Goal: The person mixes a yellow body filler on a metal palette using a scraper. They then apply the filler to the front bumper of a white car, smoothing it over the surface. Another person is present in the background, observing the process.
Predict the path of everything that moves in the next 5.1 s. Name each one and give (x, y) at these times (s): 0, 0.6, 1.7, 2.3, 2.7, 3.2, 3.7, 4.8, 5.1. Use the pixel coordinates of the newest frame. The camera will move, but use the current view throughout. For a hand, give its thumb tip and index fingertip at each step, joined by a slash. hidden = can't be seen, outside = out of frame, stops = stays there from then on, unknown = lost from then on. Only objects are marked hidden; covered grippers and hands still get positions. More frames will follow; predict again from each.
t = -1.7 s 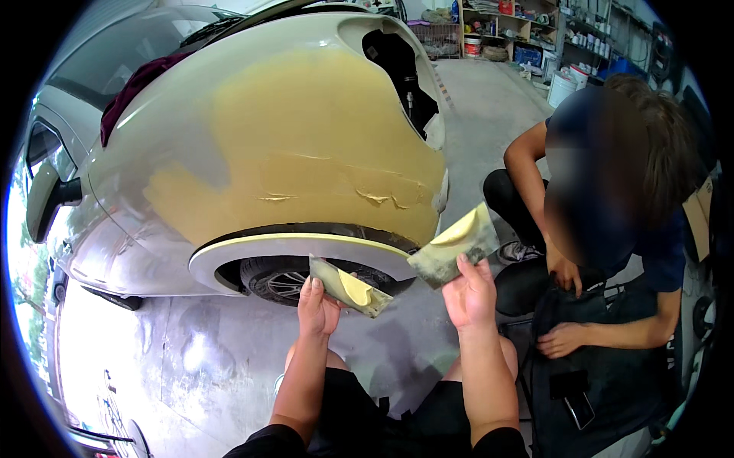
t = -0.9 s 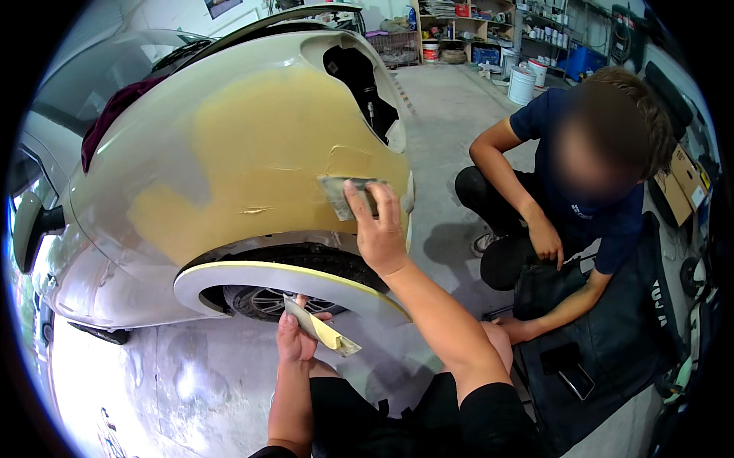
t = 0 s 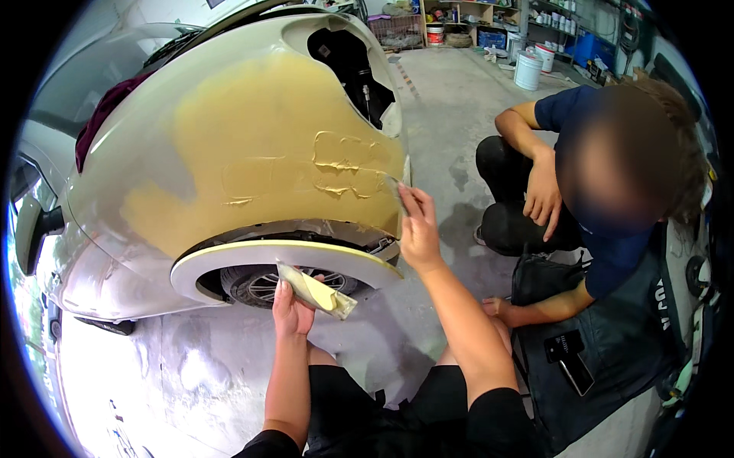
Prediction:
metal filler scraper: (398, 195) (389, 267) (386, 287) (396, 226) (385, 230) (404, 255) (447, 303) (372, 296) (324, 322)
metal filler palette: (315, 292) (332, 291) (349, 301) (338, 281) (346, 321) (335, 361) (315, 306) (276, 357) (242, 319)
curved white wheel arch trim: (284, 252) (284, 252) (284, 252) (255, 248) (244, 265) (225, 284) (220, 267) (180, 289) (180, 281)
left hand: (283, 283)/(291, 262) (299, 291)/(307, 276) (334, 318)/(339, 303) (310, 277)/(321, 269) (318, 312)/(328, 306) (314, 345)/(322, 350) (291, 299)/(296, 289) (259, 328)/(272, 337) (224, 304)/(227, 303)
right hand: (406, 214)/(402, 187) (399, 286)/(390, 264) (412, 291)/(398, 271) (404, 244)/(398, 230) (393, 246)/(388, 231) (406, 276)/(413, 249) (452, 322)/(469, 289) (395, 301)/(383, 280) (326, 302)/(321, 292)

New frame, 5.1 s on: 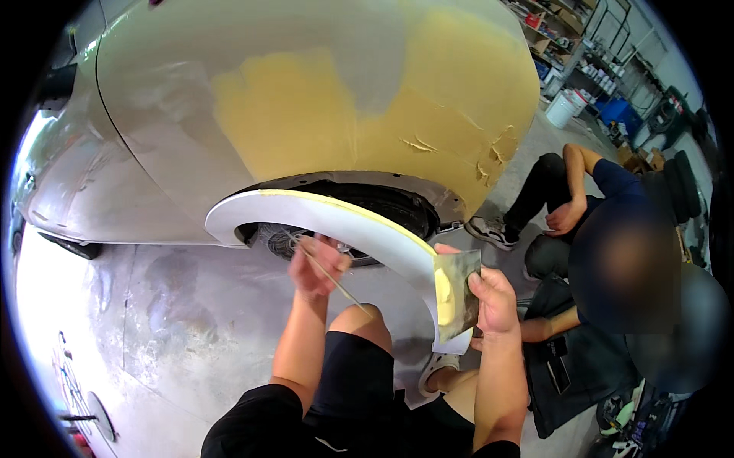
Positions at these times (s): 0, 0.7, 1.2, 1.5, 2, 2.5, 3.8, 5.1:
metal filler scraper: (456, 293) (430, 330) (450, 329) (467, 324) (420, 312) (428, 305) (510, 260) (450, 204)
metal filler palette: (333, 277) (290, 293) (283, 299) (278, 305) (286, 281) (294, 269) (255, 273) (229, 283)
curved white wheel arch trim: (350, 223) (354, 251) (340, 269) (338, 279) (341, 245) (322, 231) (355, 260) (382, 284)
left hand: (305, 254)/(314, 254) (274, 256)/(278, 241) (268, 266)/(269, 267) (263, 272)/(262, 281) (267, 244)/(269, 243) (271, 246)/(274, 252) (241, 243)/(239, 253) (210, 258)/(215, 242)
right hand: (475, 274)/(449, 262) (452, 323)/(430, 297) (462, 322)/(440, 313) (479, 315)/(461, 306) (438, 309)/(425, 298) (438, 302)/(432, 295) (531, 257)/(520, 242) (450, 222)/(452, 199)

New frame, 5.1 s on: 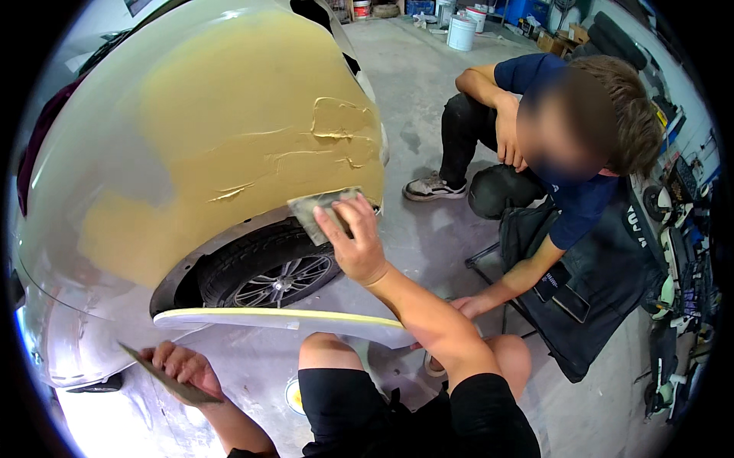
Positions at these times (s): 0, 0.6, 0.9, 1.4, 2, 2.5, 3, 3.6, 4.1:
metal filler scraper: (322, 212) (345, 212) (370, 183) (413, 194) (388, 238) (385, 249) (442, 194) (397, 169) (379, 162)
metal filler palette: (170, 377) (240, 290) (258, 274) (327, 237) (254, 243) (329, 251) (291, 254) (350, 261) (402, 217)
left hand: (150, 364)/(143, 353) (192, 289)/(205, 261) (211, 276)/(234, 249) (277, 235)/(295, 226) (219, 271)/(232, 253) (315, 283)/(319, 258) (228, 257)/(237, 232) (255, 213)/(280, 231) (318, 155)/(331, 196)
right hand: (336, 227)/(317, 208) (353, 226)/(343, 208) (369, 207)/(370, 180) (431, 213)/(430, 185) (397, 260)/(379, 243) (414, 268)/(400, 226) (457, 196)/(455, 180) (403, 166)/(394, 160) (387, 164)/(379, 156)

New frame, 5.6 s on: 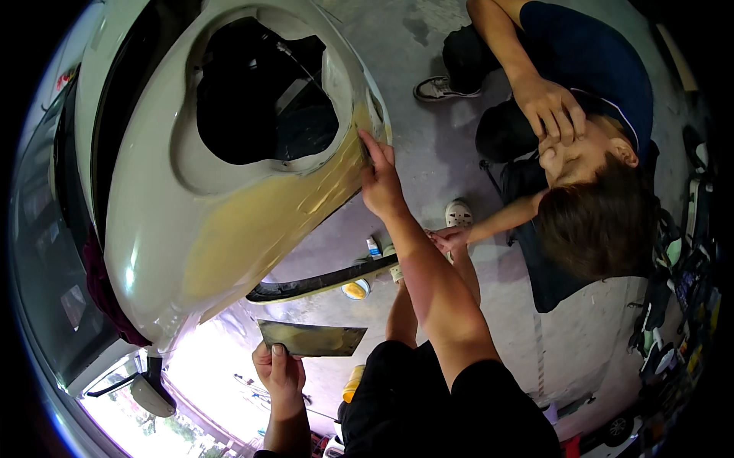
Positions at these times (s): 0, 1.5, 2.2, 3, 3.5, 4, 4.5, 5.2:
metal filler scraper: (365, 135) (235, 276) (309, 409) (360, 378) (460, 334) (386, 293) (420, 278) (381, 130)
metal filler palette: (312, 339) (189, 374) (243, 374) (300, 407) (304, 327) (314, 331) (346, 302) (331, 310)
left hand: (275, 345)/(287, 342) (167, 383)/(161, 365) (203, 372)/(213, 357) (302, 419)/(295, 428) (283, 358)/(283, 349) (295, 358)/(296, 341) (332, 328)/(337, 316) (309, 325)/(316, 320)
right hand: (370, 168)/(362, 132) (243, 295)/(248, 258) (345, 430)/(322, 397) (385, 397)/(365, 378) (490, 358)/(490, 298) (412, 306)/(397, 274) (447, 287)/(437, 248) (388, 141)/(382, 123)

